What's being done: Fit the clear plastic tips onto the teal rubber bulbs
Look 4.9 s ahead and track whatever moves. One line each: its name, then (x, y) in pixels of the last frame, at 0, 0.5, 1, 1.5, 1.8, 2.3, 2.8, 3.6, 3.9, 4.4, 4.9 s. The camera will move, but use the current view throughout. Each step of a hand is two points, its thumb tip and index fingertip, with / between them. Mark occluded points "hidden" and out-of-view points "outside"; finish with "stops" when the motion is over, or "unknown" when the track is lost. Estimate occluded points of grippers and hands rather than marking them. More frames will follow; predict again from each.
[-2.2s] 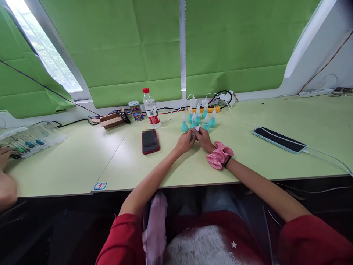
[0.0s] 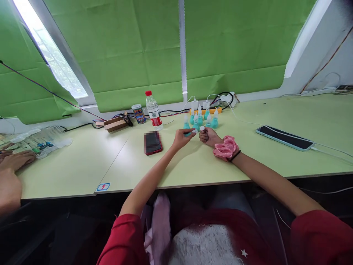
teal rubber bulb: (188, 134) (182, 131) (191, 133) (196, 138) (196, 138) (206, 135) hidden hidden hidden hidden hidden
translucent pointed tip: (202, 129) hidden hidden hidden hidden (197, 140) stops
clear plastic collar: (194, 132) (187, 130) (189, 125) (189, 132) (190, 136) (188, 130) (189, 130) (190, 129) (191, 131) stops
left hand: (195, 133)/(195, 130) (188, 130)/(187, 129) (189, 123)/(190, 125) (192, 129)/(190, 136) (190, 126)/(191, 134) (188, 125)/(188, 134) (188, 126)/(188, 136) stops
right hand: (198, 127)/(198, 131) (192, 137)/(201, 142) (190, 134)/(192, 130) (190, 140)/(192, 139) (191, 139)/(191, 138) (202, 127)/(205, 129) (192, 134)/(192, 131) (192, 133)/(190, 134) stops

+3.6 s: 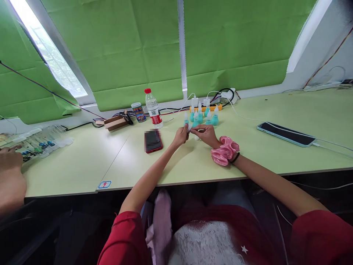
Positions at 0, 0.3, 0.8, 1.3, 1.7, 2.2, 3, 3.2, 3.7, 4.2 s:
left hand: (188, 123)/(187, 134) (190, 124)/(187, 135) (188, 124)/(187, 135) (187, 125)/(189, 136) (186, 125)/(188, 136) (188, 126)/(189, 136) (189, 129)/(184, 136) (189, 129)/(187, 137) (185, 135)/(182, 133) (184, 136)/(182, 133)
right hand: (191, 130)/(190, 131) (192, 132)/(190, 132) (191, 132)/(189, 132) (191, 131)/(190, 132) (191, 132)/(190, 133) (190, 133)/(190, 134) (189, 132)/(191, 133) (190, 131)/(190, 133) (186, 143)/(188, 143) (199, 123)/(198, 121)

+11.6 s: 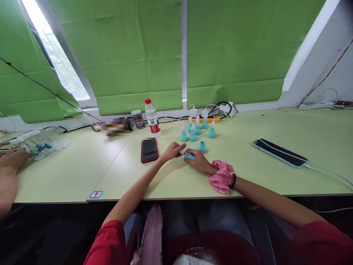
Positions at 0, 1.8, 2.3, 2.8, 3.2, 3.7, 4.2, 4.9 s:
teal rubber bulb: (191, 156) hidden hidden hidden (191, 153) (186, 154) (186, 156) (210, 143)
clear plastic tip: (184, 152) (185, 147) (185, 145) (184, 144) (186, 143) (181, 152) (181, 154) (184, 149)
left hand: (186, 144)/(180, 155) (184, 146)/(184, 149) (184, 147)/(185, 148) (183, 144)/(182, 148) (180, 145)/(179, 147) (180, 145)/(180, 152) (184, 150)/(183, 149) (185, 154)/(185, 145)

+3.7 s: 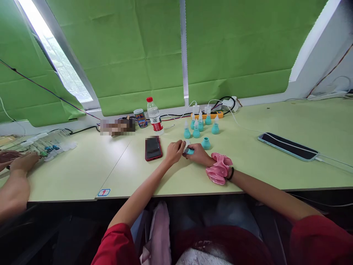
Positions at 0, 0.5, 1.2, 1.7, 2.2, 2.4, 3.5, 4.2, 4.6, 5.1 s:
teal rubber bulb: (190, 151) (190, 152) (215, 139) stops
teal rubber bulb: (215, 129) (215, 129) (215, 129) (215, 129) (215, 129) (225, 123) (198, 154) stops
clear plastic tip: (216, 120) (216, 120) (216, 120) (216, 120) (219, 120) (232, 115) (191, 148) (190, 146) (190, 147) (189, 150)
left hand: (184, 142)/(184, 149) (188, 146)/(187, 146) (189, 150)/(189, 141) (194, 150)/(195, 146) (193, 148)/(196, 146) (193, 145)/(195, 143) (188, 140)/(186, 142) (191, 145)/(193, 144) (190, 144)/(192, 145) (188, 146)/(189, 147)
right hand: (186, 155)/(186, 156) (185, 156)/(187, 159) (213, 127)/(212, 125) (215, 127)/(214, 123) (216, 126)/(213, 124) (220, 123)/(219, 118) (197, 155)/(195, 156) (195, 151)/(194, 149) (198, 151)/(192, 150) (199, 152)/(193, 155)

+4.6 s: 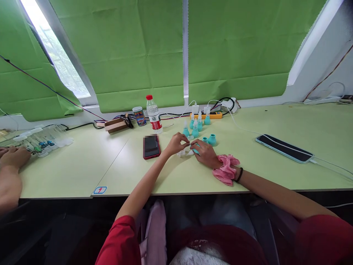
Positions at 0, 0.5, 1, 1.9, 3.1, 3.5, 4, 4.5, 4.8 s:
teal rubber bulb: (196, 150) (196, 152) (197, 151) (199, 147) (196, 150) (198, 147) (200, 147) (211, 132) (228, 121)
left hand: (189, 144)/(191, 144) (187, 145)/(188, 146) (186, 145)/(188, 147) (190, 140)/(192, 140) (191, 138)/(189, 143) (193, 137)/(186, 149) (189, 134)/(185, 146) (196, 148)/(193, 142) (198, 150)/(195, 148)
right hand: (196, 150)/(191, 150) (197, 152)/(191, 154) (195, 152)/(191, 152) (195, 147)/(193, 146) (190, 152)/(190, 149) (192, 150)/(193, 151) (195, 147)/(194, 149) (209, 130)/(208, 128) (225, 120)/(228, 116)

